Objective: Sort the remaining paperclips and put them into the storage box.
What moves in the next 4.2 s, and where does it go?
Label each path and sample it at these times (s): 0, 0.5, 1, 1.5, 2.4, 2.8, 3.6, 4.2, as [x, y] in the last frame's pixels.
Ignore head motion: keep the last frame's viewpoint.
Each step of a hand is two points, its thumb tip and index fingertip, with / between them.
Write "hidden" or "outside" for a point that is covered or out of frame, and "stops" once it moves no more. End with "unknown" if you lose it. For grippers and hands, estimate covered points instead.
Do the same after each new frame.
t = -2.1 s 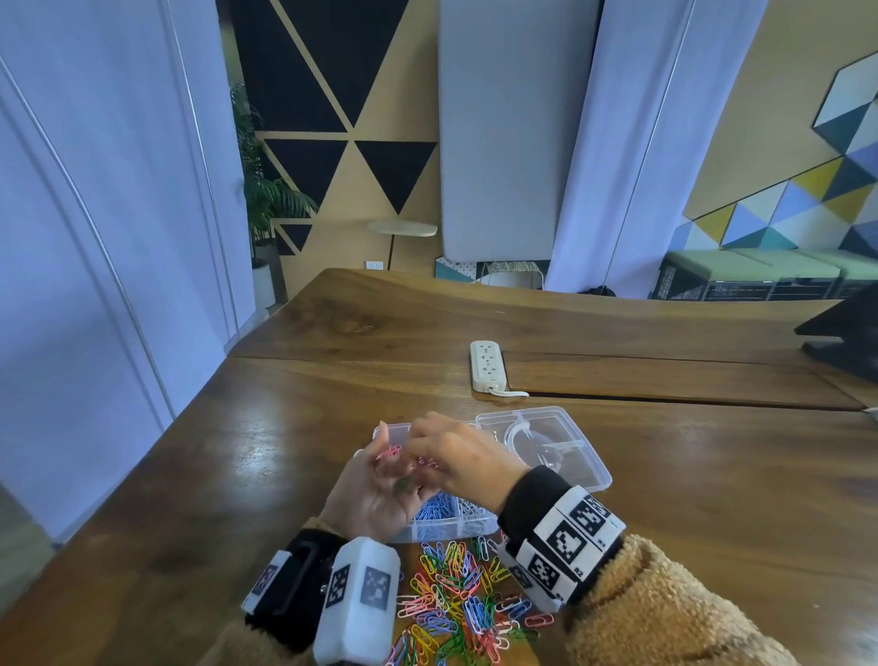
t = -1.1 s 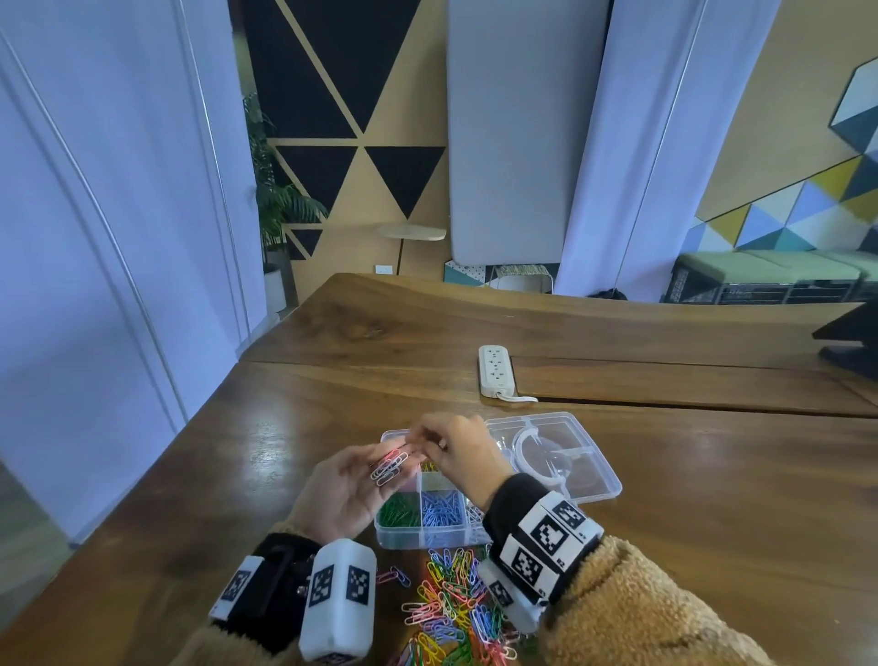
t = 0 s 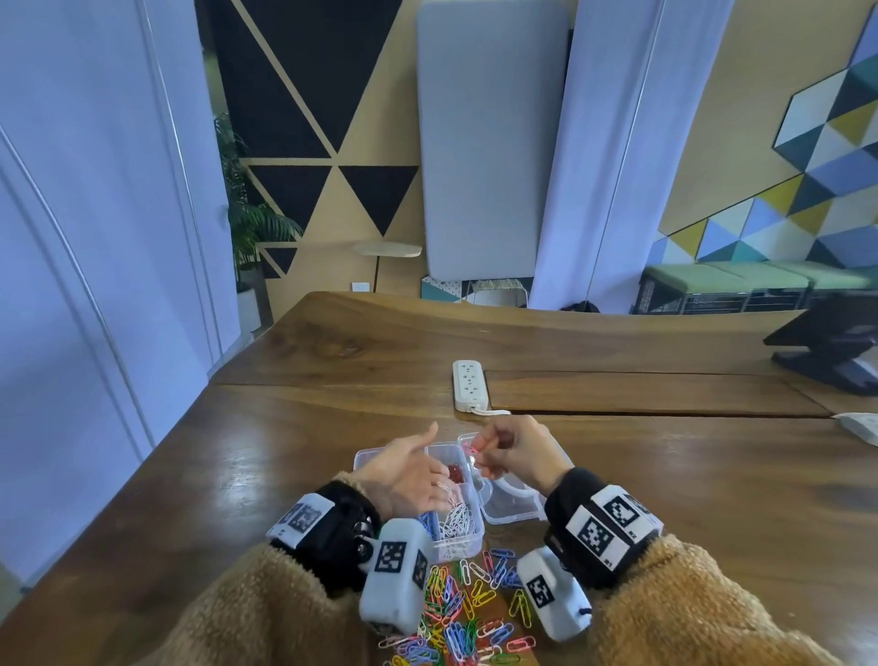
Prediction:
pile of mixed colored paperclips: [462, 611] [462, 611] [462, 611] [462, 611] [443, 657] [418, 611] stops
pink paperclip: [472, 450] [448, 470] [377, 464] hidden hidden hidden hidden hidden
handful of green, yellow, white and pink paperclips: hidden hidden hidden hidden [440, 592] [451, 533] [410, 532] [426, 538]
left hand: [442, 425]/[445, 480] [322, 485]/[343, 476] [316, 573]/[330, 562] outside/[331, 570] [432, 612]/[429, 595] [421, 512]/[425, 501] [413, 501]/[434, 499] [426, 486]/[466, 496]
right hand: [483, 456]/[477, 452] [454, 464]/[454, 463] [393, 455]/[378, 459] outside/[489, 563] [449, 593]/[452, 584] [448, 551]/[449, 544] [434, 522]/[405, 506] [445, 515]/[425, 527]

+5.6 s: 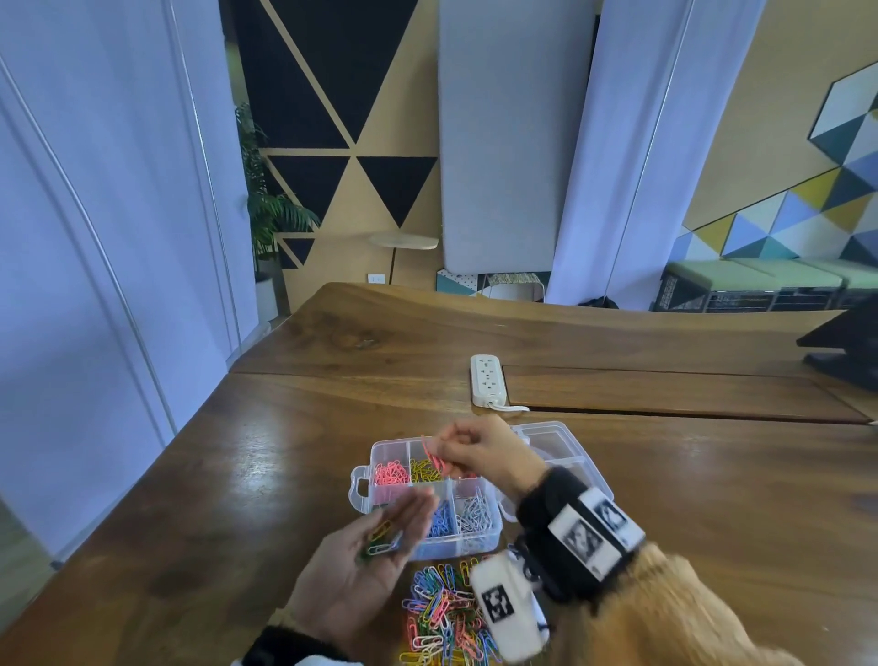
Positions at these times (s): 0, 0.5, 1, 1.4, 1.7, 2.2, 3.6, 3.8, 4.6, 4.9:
handful of green, yellow, white and pink paperclips: [380, 540] [340, 528] [377, 500] [405, 494] [419, 498] [435, 506] [415, 493] [429, 486] [421, 511] [364, 507]
few pink paperclips: [438, 461] [395, 468] hidden hidden hidden hidden hidden hidden hidden hidden
left hand: [393, 507]/[428, 501] [329, 496]/[369, 494] [344, 460]/[405, 485] [377, 441]/[448, 481] [386, 440]/[458, 468] [417, 447]/[449, 490] [424, 507]/[439, 462] [448, 501]/[455, 463] [424, 471]/[465, 478] [386, 520]/[405, 465]
right hand: [428, 451]/[432, 455] [391, 449]/[396, 445] [394, 457]/[382, 462] [418, 473]/[418, 469] [434, 487]/[428, 481] [440, 510]/[441, 497] [476, 452]/[465, 461] [460, 454]/[444, 457] [464, 483]/[456, 487] [457, 434]/[450, 441]

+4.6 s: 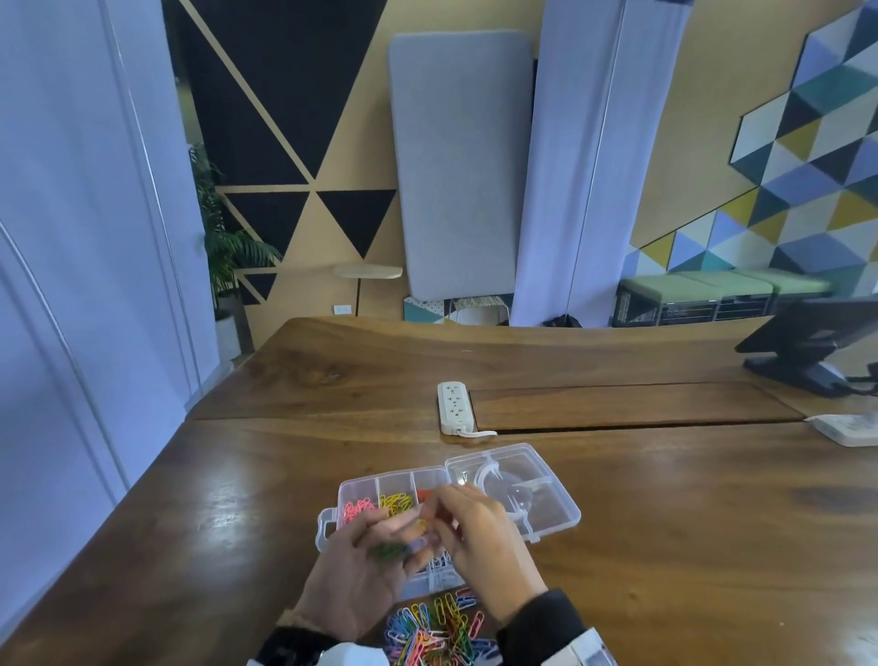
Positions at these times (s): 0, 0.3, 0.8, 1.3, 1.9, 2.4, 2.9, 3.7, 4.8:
handful of green, yellow, white and pink paperclips: [390, 551] [330, 552] [345, 544] [358, 536] hidden hidden [380, 512] [355, 544] hidden
left hand: [391, 508]/[433, 511] [352, 564]/[372, 503] [350, 545]/[367, 497] [332, 483]/[397, 492] [352, 522]/[356, 491] [320, 479]/[391, 490] [357, 519]/[378, 509] [356, 551]/[352, 549] [360, 573]/[378, 566]
right hand: [431, 517]/[423, 521] [423, 466]/[416, 474] [397, 476]/[394, 479] [391, 501]/[386, 493] [401, 491]/[397, 489] [353, 528]/[356, 517] [393, 496]/[382, 499] [393, 526]/[383, 531] [412, 633]/[408, 615]

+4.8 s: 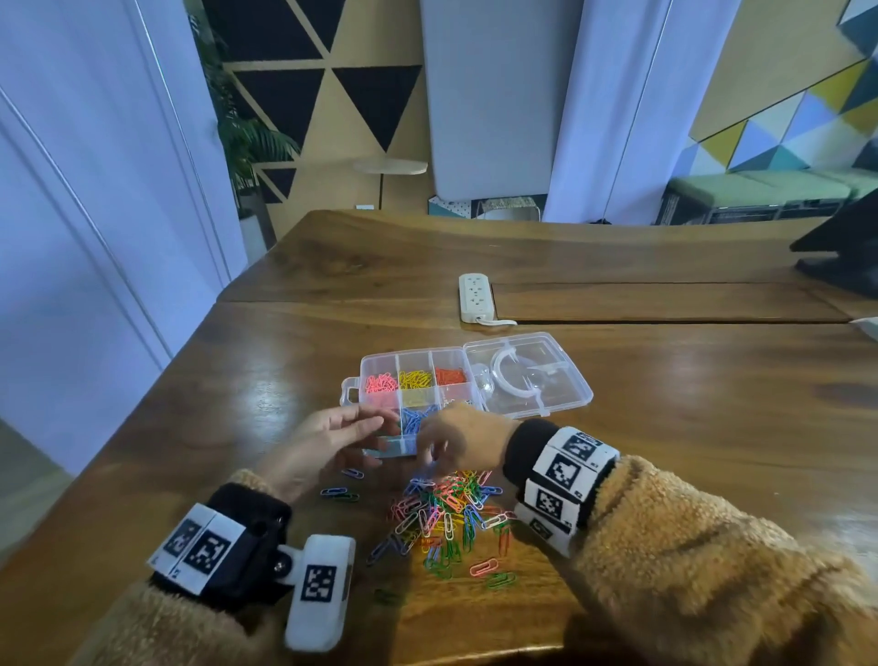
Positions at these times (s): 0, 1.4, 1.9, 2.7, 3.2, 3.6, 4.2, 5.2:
handful of blue, yellow and white paperclips: hidden [398, 440] [408, 444] [353, 450] [323, 422] [344, 409] [379, 410] [380, 409]
left hand: [380, 425]/[396, 422] [399, 394]/[446, 404] [389, 384]/[463, 412] [329, 411]/[365, 403] [306, 375]/[367, 390] [316, 361]/[389, 382] [357, 352]/[429, 377] [356, 343]/[422, 366]
right hand: [426, 476]/[423, 463] [433, 407]/[423, 413] [426, 412]/[417, 410] [434, 367]/[432, 367] [390, 354]/[383, 360] [369, 383]/[358, 377] [403, 360]/[385, 361] [388, 391]/[382, 385]

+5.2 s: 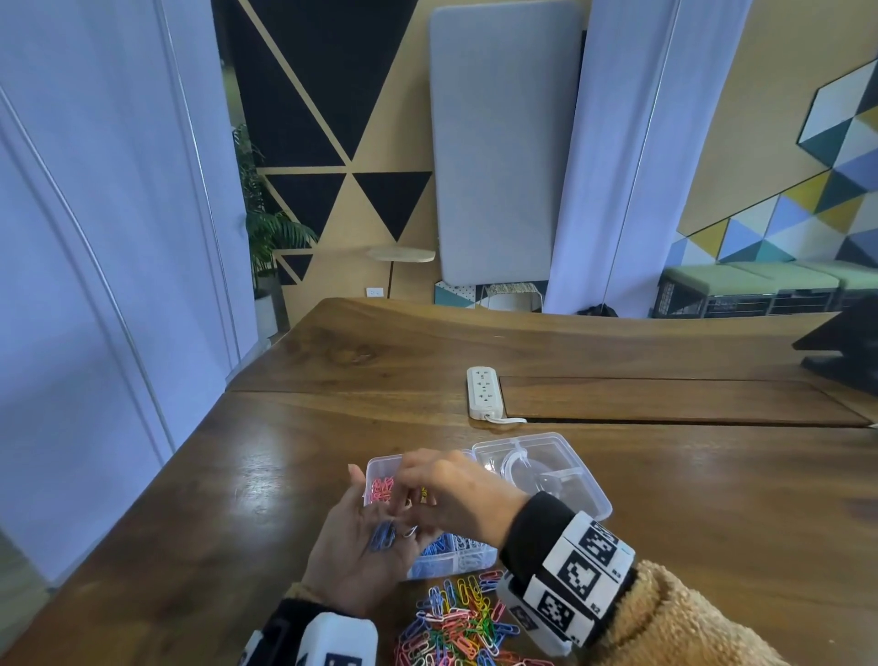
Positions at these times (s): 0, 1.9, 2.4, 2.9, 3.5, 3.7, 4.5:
handful of blue, yellow and white paperclips: [388, 533] hidden [378, 561] [369, 536] [360, 514] [373, 515] [391, 516]
right hand: [397, 511]/[391, 503] [394, 535]/[395, 529] [399, 482]/[403, 491] [441, 452]/[438, 452] [416, 456]/[407, 462] [402, 494]/[389, 489] [396, 491]/[394, 492]

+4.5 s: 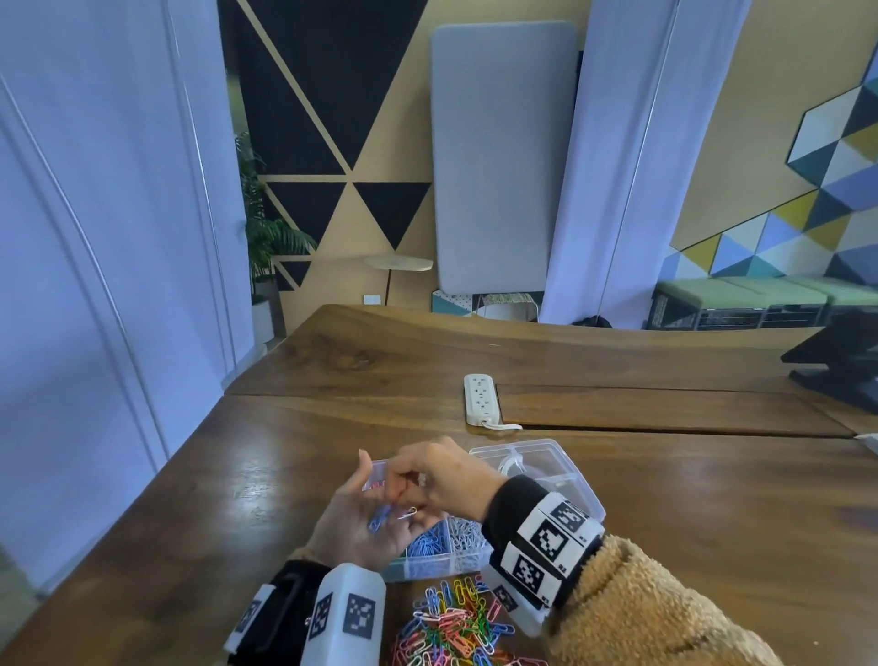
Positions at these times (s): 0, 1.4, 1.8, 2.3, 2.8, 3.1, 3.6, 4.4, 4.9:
pile of mixed colored paperclips: [453, 623] [453, 623] [453, 623] [453, 623] [453, 623] [453, 623] [455, 659] [465, 651] [465, 651]
handful of red, blue and green paperclips: hidden hidden hidden hidden hidden hidden hidden [446, 547] [459, 569]
left hand: [373, 448]/[438, 480] [377, 518]/[393, 479] [412, 517]/[420, 486] [367, 501]/[395, 511] [365, 501]/[390, 502] outside/[333, 572] [424, 665]/[413, 592] [441, 541]/[453, 549] [461, 537]/[484, 531]
right hand: [396, 491]/[394, 492] [425, 496]/[416, 500] [403, 499]/[394, 498] [472, 484]/[472, 488] [473, 506]/[465, 508] [470, 645]/[433, 581] [445, 634]/[421, 596] [440, 534]/[428, 525] [450, 557]/[422, 549]

